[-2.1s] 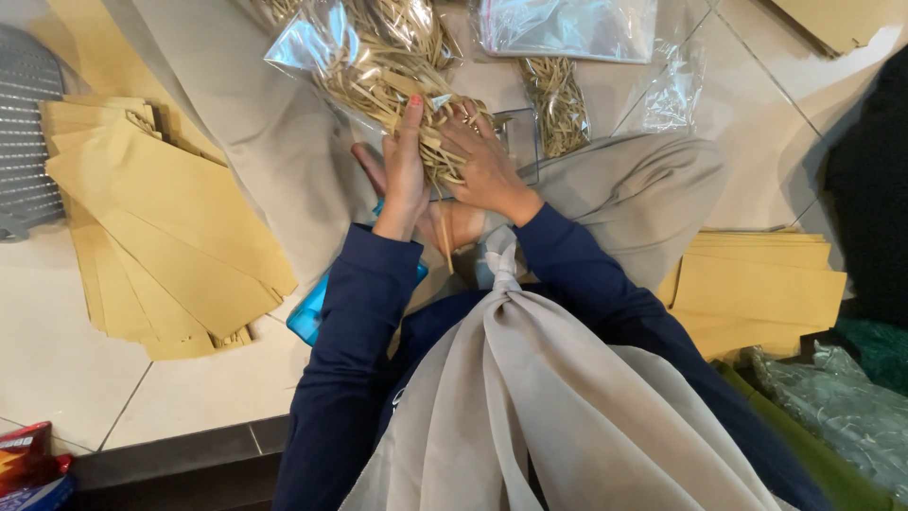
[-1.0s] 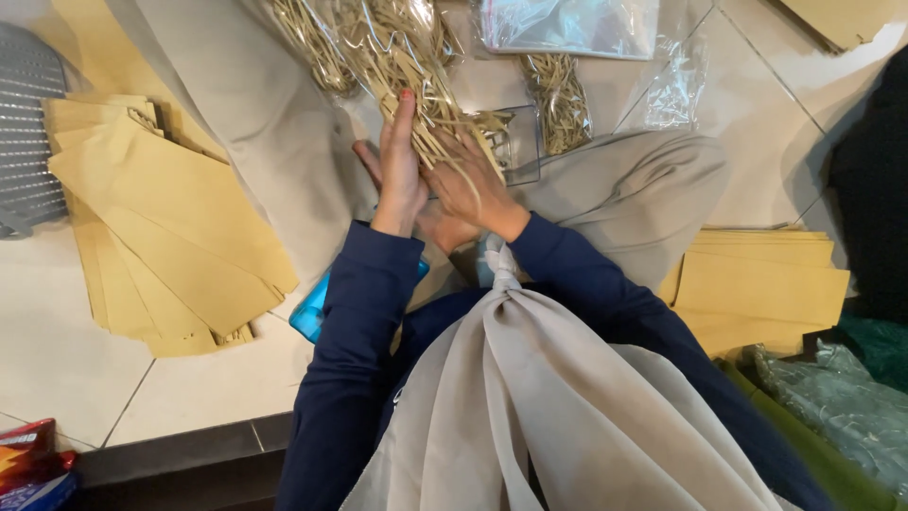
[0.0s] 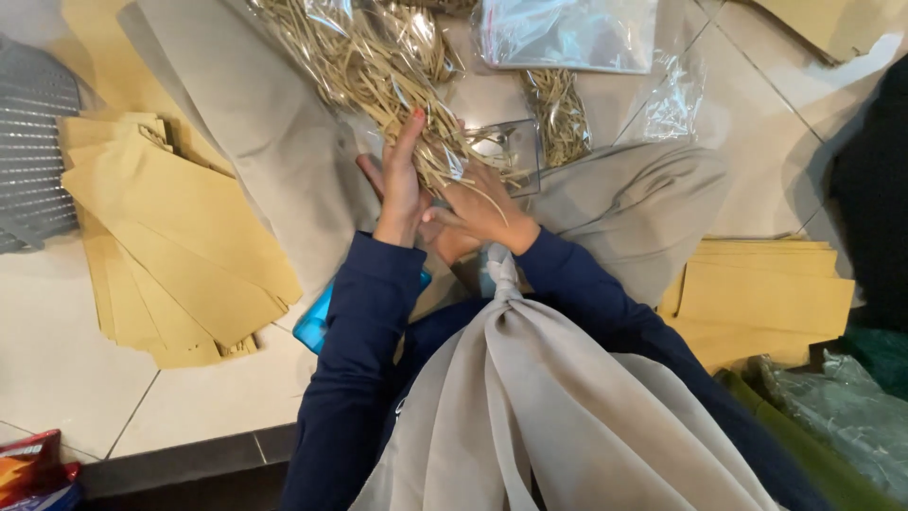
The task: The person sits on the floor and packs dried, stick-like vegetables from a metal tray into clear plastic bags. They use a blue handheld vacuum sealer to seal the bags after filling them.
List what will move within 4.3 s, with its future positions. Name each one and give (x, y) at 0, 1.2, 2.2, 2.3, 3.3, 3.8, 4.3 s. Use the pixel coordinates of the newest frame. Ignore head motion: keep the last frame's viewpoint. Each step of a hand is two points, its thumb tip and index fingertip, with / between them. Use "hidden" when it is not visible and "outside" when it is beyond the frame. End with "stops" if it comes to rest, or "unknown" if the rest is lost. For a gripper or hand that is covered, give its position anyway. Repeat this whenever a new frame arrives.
clear plastic bag of tan strips: (386, 88) (378, 110) (420, 89) (416, 85) (385, 89) (422, 160) (426, 121)
left hand: (424, 100)/(402, 106) (375, 101)/(381, 89) (444, 118)/(457, 114) (450, 92)/(447, 106) (488, 160)/(484, 181) (354, 109)/(324, 89) (463, 130)/(438, 117)
right hand: (413, 216)/(404, 164) (457, 183)/(484, 120) (445, 220)/(431, 153) (438, 186)/(431, 137) (469, 110)/(461, 125) (502, 193)/(488, 183) (496, 163)/(470, 168)

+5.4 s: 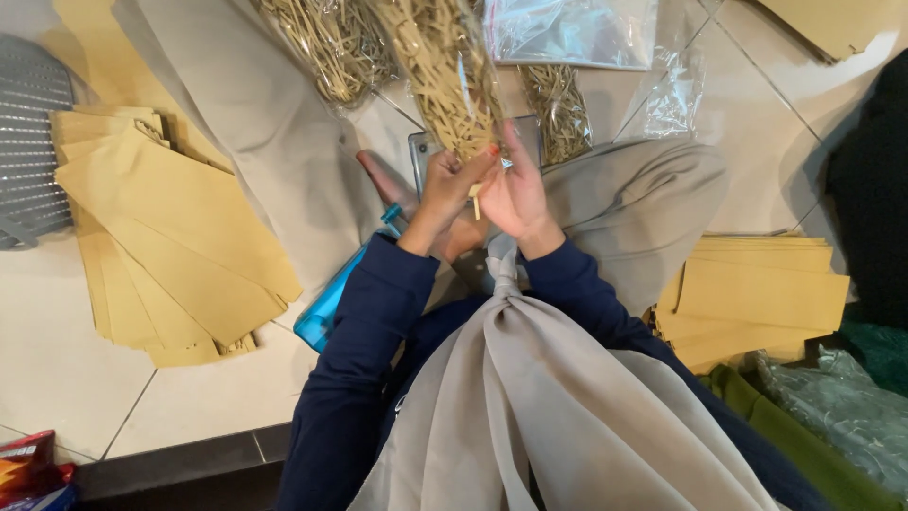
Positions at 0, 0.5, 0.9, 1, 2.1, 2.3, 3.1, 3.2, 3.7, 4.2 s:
clear plastic bag of tan strips: (447, 74) (429, 88) (356, 123) (355, 123) (359, 115) (363, 105) (376, 85) (373, 84) (364, 104) (370, 95)
left hand: (504, 142)/(495, 163) (417, 136)/(437, 95) (342, 104)/(366, 84) (342, 106)/(368, 84) (383, 104)/(408, 99) (400, 110)/(399, 74) (447, 122)/(454, 103) (430, 118)/(456, 117) (387, 100)/(418, 106) (420, 110)/(442, 107)
right hand: (507, 96)/(469, 107) (486, 178)/(464, 160) (437, 193)/(430, 177) (447, 182)/(445, 158) (459, 179)/(464, 146) (447, 194)/(449, 153) (458, 168)/(445, 154) (442, 172)/(425, 146) (446, 181)/(443, 167) (475, 155)/(480, 147)

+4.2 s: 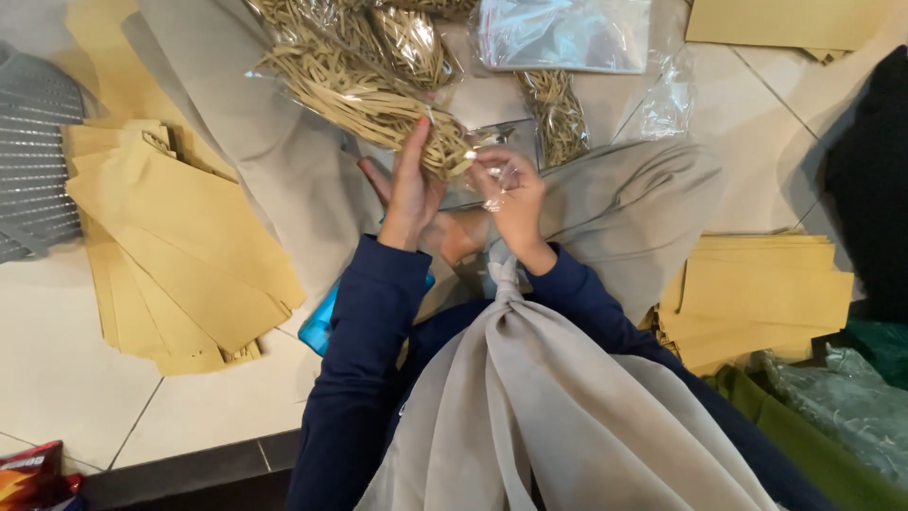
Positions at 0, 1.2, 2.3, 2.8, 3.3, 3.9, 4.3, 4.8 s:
clear plastic bag of tan strips: (372, 105) (379, 96) (364, 102) (372, 98) (386, 101) (376, 91) stops
left hand: (420, 118)/(442, 115) (448, 135)/(471, 142) (417, 106)/(384, 129) (424, 111)/(441, 122) (455, 123)/(463, 119) (427, 117)/(445, 127) (438, 122)/(457, 135) (436, 121)/(455, 134)
right hand: (474, 161)/(479, 152) (441, 213)/(453, 140) (450, 184)/(457, 144) (458, 173)/(463, 149) (475, 170)/(476, 167) (452, 192)/(440, 164) stops

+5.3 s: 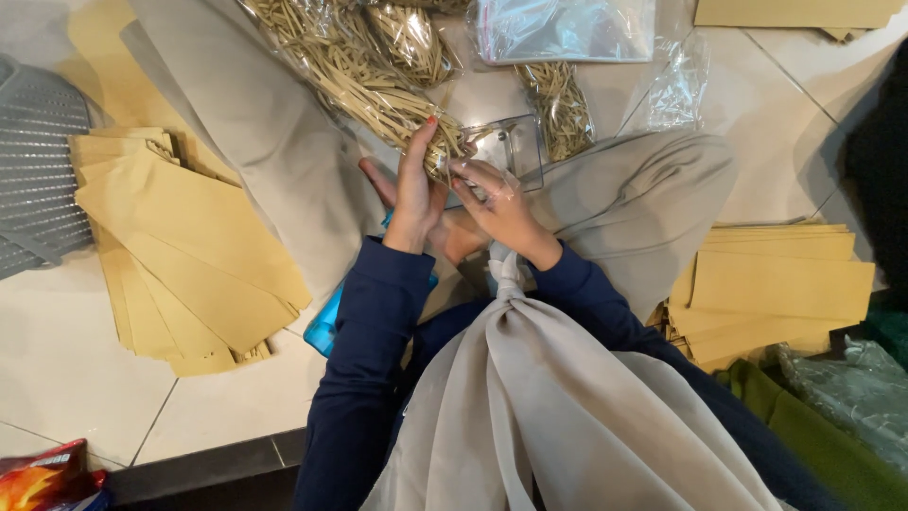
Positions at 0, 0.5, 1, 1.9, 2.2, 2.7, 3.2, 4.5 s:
clear plastic bag of tan strips: (375, 94) (376, 91) (391, 87) (416, 107) (395, 75) (507, 170) (559, 219) (381, 160)
left hand: (429, 121)/(441, 125) (428, 125)/(439, 126) (450, 128)/(455, 121) (386, 122)/(448, 100) (441, 128)/(442, 132) (497, 231)/(490, 267) (533, 271)/(508, 241) (333, 132)/(372, 116)
right hand: (451, 181)/(448, 164) (450, 185)/(447, 168) (462, 189)/(450, 170) (510, 157)/(493, 143) (477, 167)/(462, 160) (494, 188)/(501, 135) (521, 233)/(537, 201) (469, 189)/(491, 129)

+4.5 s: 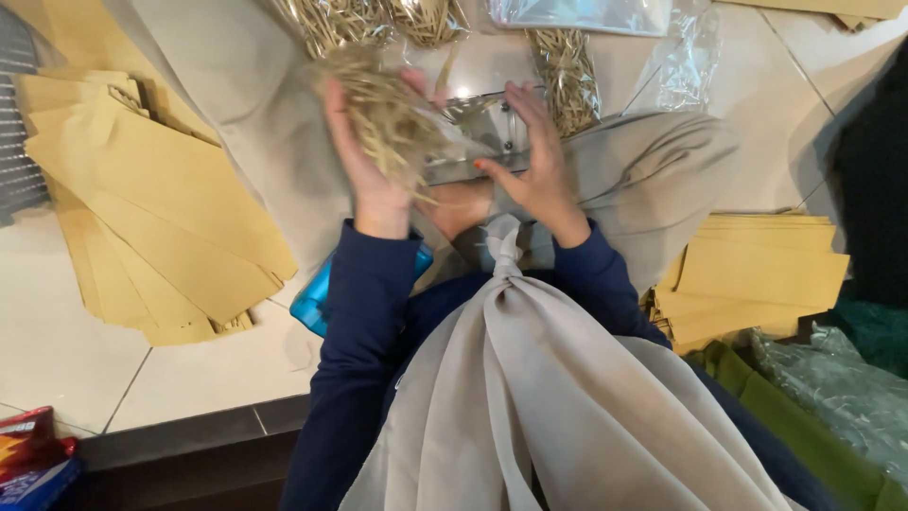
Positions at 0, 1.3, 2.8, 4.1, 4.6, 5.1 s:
clear plastic bag of tan strips: (386, 121) (504, 226) (593, 145) (576, 147) (571, 146) (560, 151)
clear rectangular tray: (480, 135) (475, 24) (506, 121) (495, 118) stops
small bunch of loose tan strips: (490, 142) (490, 142) (490, 142) (444, 72) (440, 78) (515, 41)
left hand: (334, 85)/(378, 70) (427, 42)/(423, 44) (474, 67)/(487, 73) (451, 92)/(421, 74) (432, 90)/(420, 92) (510, 31)/(497, 35)
right hand: (477, 158)/(507, 94) (493, 241)/(486, 224) (578, 155)/(607, 146) (554, 163)/(571, 142) (550, 164)/(558, 148) (537, 181)/(554, 150)

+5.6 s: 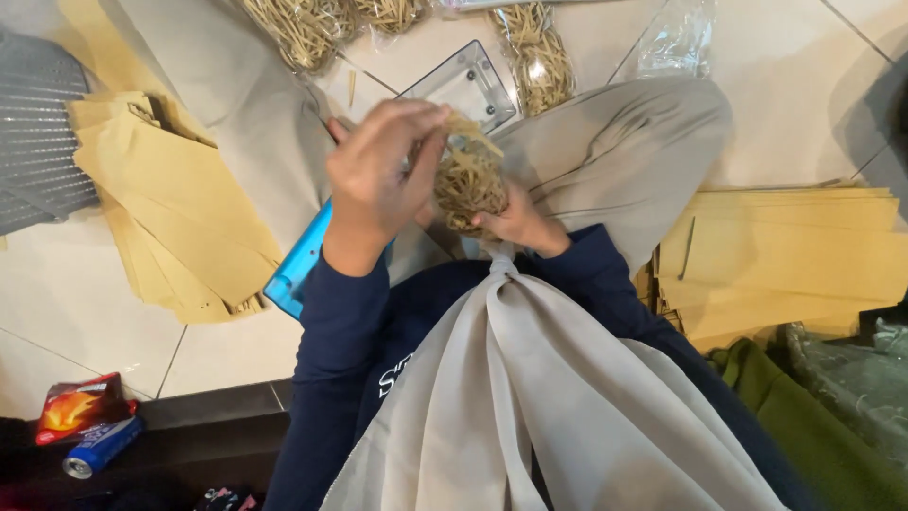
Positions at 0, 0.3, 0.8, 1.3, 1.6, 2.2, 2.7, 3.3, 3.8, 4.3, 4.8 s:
clear plastic bag of tan strips: (468, 182) (458, 193) (448, 231) (454, 222) (452, 215) (445, 217) (446, 220) (441, 228) (430, 233) (443, 254) (447, 257)
folded tan strip: hidden hidden hidden hidden (364, 178) (392, 205) (397, 239) (422, 231) hidden hidden hidden
left hand: (442, 124)/(442, 118) (407, 157)/(415, 168) (424, 216)/(439, 225) (423, 234)/(429, 182) (338, 189)/(350, 217) (366, 200)/(366, 221) (374, 208)/(392, 212) (402, 218)/(408, 221) (461, 264)/(439, 240) (468, 281)/(446, 257) (445, 252)/(437, 248)
right hand: (473, 221)/(473, 174) (466, 222)/(464, 181) (454, 266)/(440, 207) (461, 219)/(456, 186) (461, 234)/(458, 191) (459, 251)/(446, 192) (456, 255)/(445, 202) (449, 259)/(444, 206) (446, 252)/(424, 188) (452, 246)/(414, 222) (466, 228)/(428, 213)

